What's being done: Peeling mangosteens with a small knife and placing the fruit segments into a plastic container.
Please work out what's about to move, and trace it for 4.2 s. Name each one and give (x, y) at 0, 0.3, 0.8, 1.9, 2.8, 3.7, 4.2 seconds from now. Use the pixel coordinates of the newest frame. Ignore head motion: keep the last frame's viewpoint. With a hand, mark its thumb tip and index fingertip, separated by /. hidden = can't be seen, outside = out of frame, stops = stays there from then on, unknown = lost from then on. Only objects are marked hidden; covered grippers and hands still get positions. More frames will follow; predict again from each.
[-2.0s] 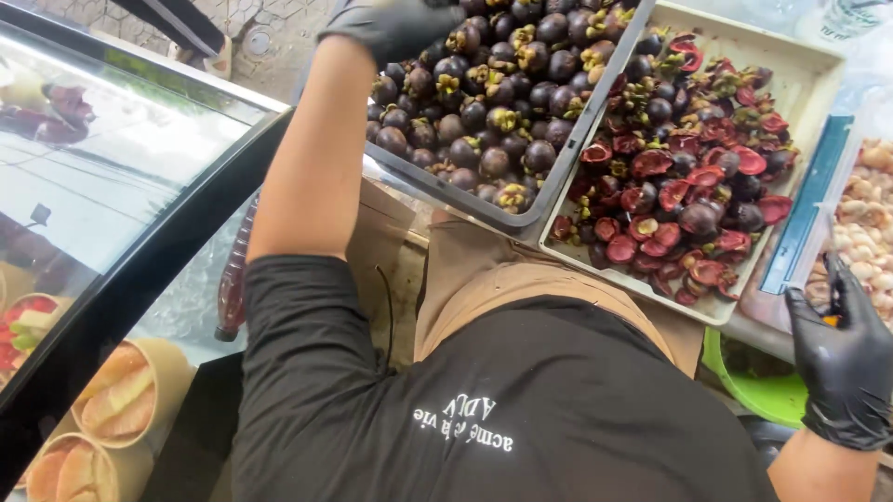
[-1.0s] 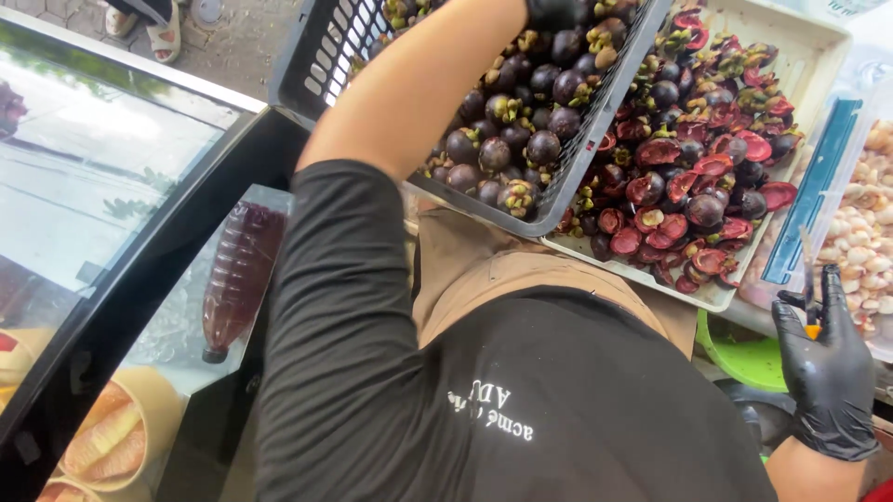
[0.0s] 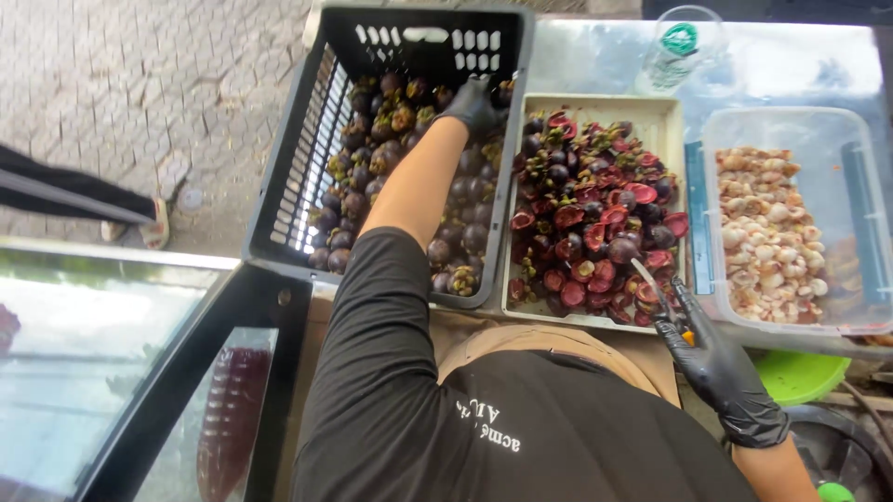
small knife with yellow handle: (666, 304) (670, 311) (630, 326) (591, 340) (612, 330) (651, 288) (656, 278)
dark purple mangosteen: (488, 95) (471, 59) (541, 254) (576, 307) (601, 291) (588, 268) (613, 256)
left hand: (486, 76)/(509, 87) (483, 76)/(470, 35) (514, 226)/(548, 198) (605, 317)/(587, 269) (616, 297)/(611, 272) (590, 266)/(598, 250) (630, 272)/(628, 236)
right hand: (662, 330)/(679, 286) (679, 345)/(684, 304) (636, 326)/(620, 268) (597, 339)/(596, 291) (618, 315)/(615, 274) (646, 279)/(638, 243) (679, 257)/(646, 271)

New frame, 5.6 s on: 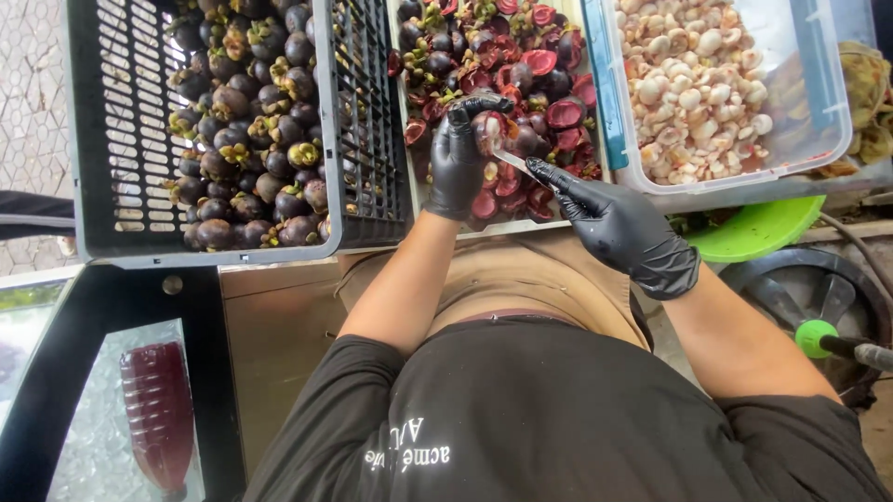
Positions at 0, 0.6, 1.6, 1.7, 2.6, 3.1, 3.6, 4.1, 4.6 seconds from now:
small knife with yellow handle: (530, 170) (527, 170) (680, 128) (699, 123) (716, 188) (694, 202) (691, 184) (758, 194) (726, 188)
dark purple mangosteen: (491, 132) (488, 134) (650, 97) (676, 88) (683, 98) (611, 40) hidden hidden hidden
left hand: (457, 113)/(493, 105) (462, 118)/(490, 105) (652, 68)/(663, 39) (663, 63)/(673, 36) (684, 67)/(698, 10) (595, 7)/outside (427, 30)/outside (240, 77)/(222, 86) (278, 48)/(265, 51)
right hand: (561, 203)/(544, 168) (550, 199)/(533, 164) (690, 170)/(685, 131) (701, 166)/(701, 125) (731, 176)/(719, 141) (707, 178)/(695, 143) (709, 163)/(689, 133) (788, 150)/(738, 145) (730, 171)/(723, 141)

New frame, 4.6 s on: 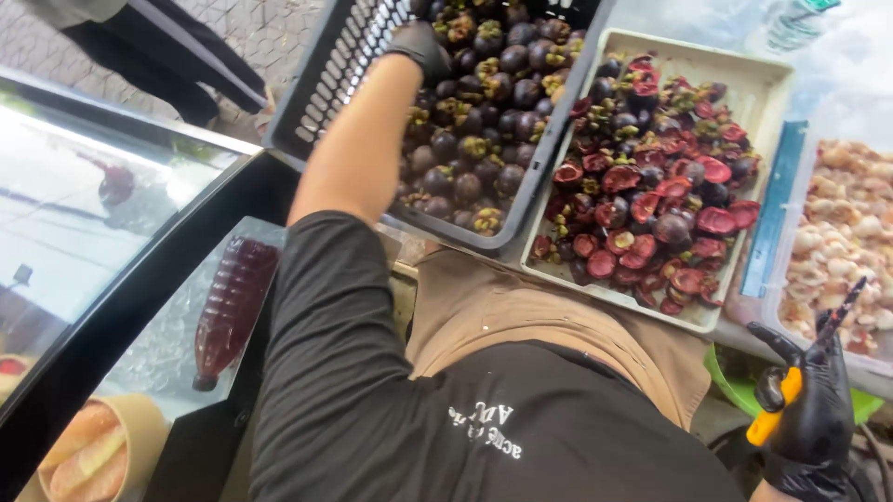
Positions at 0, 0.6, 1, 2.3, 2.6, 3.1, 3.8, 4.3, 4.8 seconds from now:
small knife with yellow handle: (804, 363) (673, 285) (637, 256) (669, 278) (707, 253) (669, 275) (767, 303) (775, 344) (799, 319)
reddish-brown mangosteen: hidden (597, 168) (629, 209) (649, 227) (629, 219) (635, 210) (748, 255) (751, 251) (755, 263)
left hand: (444, 50)/(430, 46) (587, 178)/(625, 131) (630, 233)/(630, 144) (655, 231)/(653, 202) (624, 200)/(654, 203) (628, 209)/(651, 194) (756, 270)/(768, 246) (753, 246)/(760, 237) (761, 269)/(776, 257)
right hand: (817, 351)/(817, 320) (682, 267)/(677, 208) (644, 247)/(661, 182) (678, 248)/(670, 211) (722, 230)/(690, 240) (673, 288)/(690, 248) (753, 330)/(765, 298) (798, 326)/(772, 291) (797, 363)/(807, 320)

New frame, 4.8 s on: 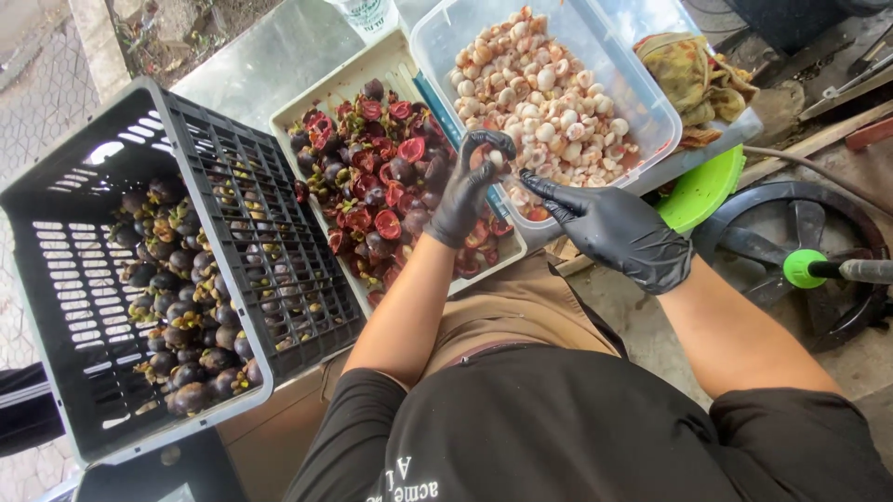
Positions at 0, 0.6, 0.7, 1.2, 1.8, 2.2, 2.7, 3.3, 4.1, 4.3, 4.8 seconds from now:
small knife with yellow handle: (525, 184) (524, 184) (519, 183) (532, 218) (591, 221) (568, 218) (545, 170) (553, 183) (451, 235) (448, 238) (423, 216)
reddish-brown mangosteen: (488, 160) (491, 169) (487, 166) (490, 149) (440, 156) hidden hidden hidden hidden hidden hidden
left hand: (491, 163)/(499, 141) (492, 176)/(503, 151) (489, 172)/(498, 146) (479, 158)/(482, 129) (418, 158)/(431, 130) (351, 131)/(303, 118) (153, 306)/(137, 300) (176, 312)/(160, 310) (383, 217)/(391, 168) (380, 203)/(416, 170) (434, 198)/(411, 177)
right hand: (554, 213)/(529, 180) (557, 217)/(523, 180) (546, 216)/(519, 184) (530, 196)/(509, 180) (589, 201)/(572, 190) (593, 239)/(582, 217) (563, 201)/(552, 167) (563, 212)/(553, 173) (434, 222)/(404, 180) (433, 227)/(408, 174) (430, 216)/(407, 182)

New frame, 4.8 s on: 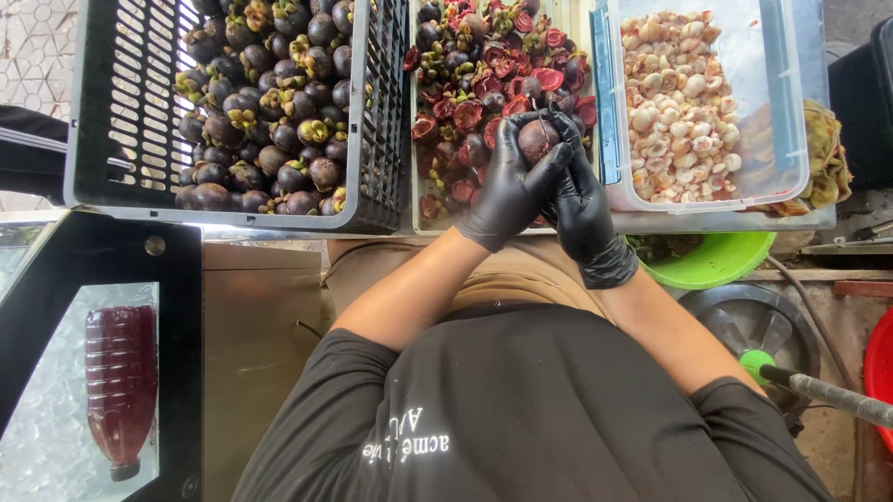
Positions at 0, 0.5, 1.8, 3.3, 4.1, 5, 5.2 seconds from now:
small knife with yellow handle: (550, 160) (558, 182) (567, 165) hidden (569, 144) (661, 177) (709, 202)
purple-brown mangosteen: (539, 141) (541, 144) (518, 140) (522, 147) (508, 136) (615, 134) (638, 128)
left hand: (562, 150)/(547, 119) (550, 156)/(543, 124) (515, 151)/(525, 120) (525, 143)/(523, 127) (496, 125)/(522, 115) (606, 127)/(630, 107) (625, 123)/(655, 101)
right hand: (558, 163)/(553, 119) (555, 157)/(550, 118) (564, 163)/(551, 117) (529, 160)/(525, 126) (566, 123)/(559, 111) (668, 135)/(651, 102) (694, 158)/(717, 105)

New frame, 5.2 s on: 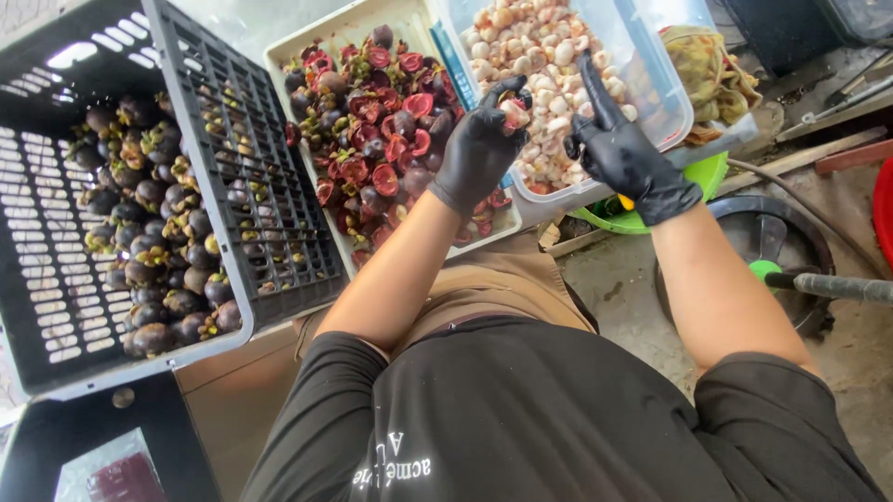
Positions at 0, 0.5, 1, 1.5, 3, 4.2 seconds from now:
small knife with yellow handle: (606, 160) (560, 154) (552, 147) (567, 147) (634, 180) (590, 195)
left hand: (496, 116)/(518, 81) (493, 99)/(524, 78) (495, 106)/(514, 71) (504, 114)/(514, 78) (306, 210)/(305, 198) (208, 176)/(190, 179)
right hand: (572, 125)/(575, 64) (574, 178)/(561, 136) (566, 167)/(553, 128) (573, 156)/(551, 120) (624, 140)/(607, 114) (574, 171)/(567, 134)

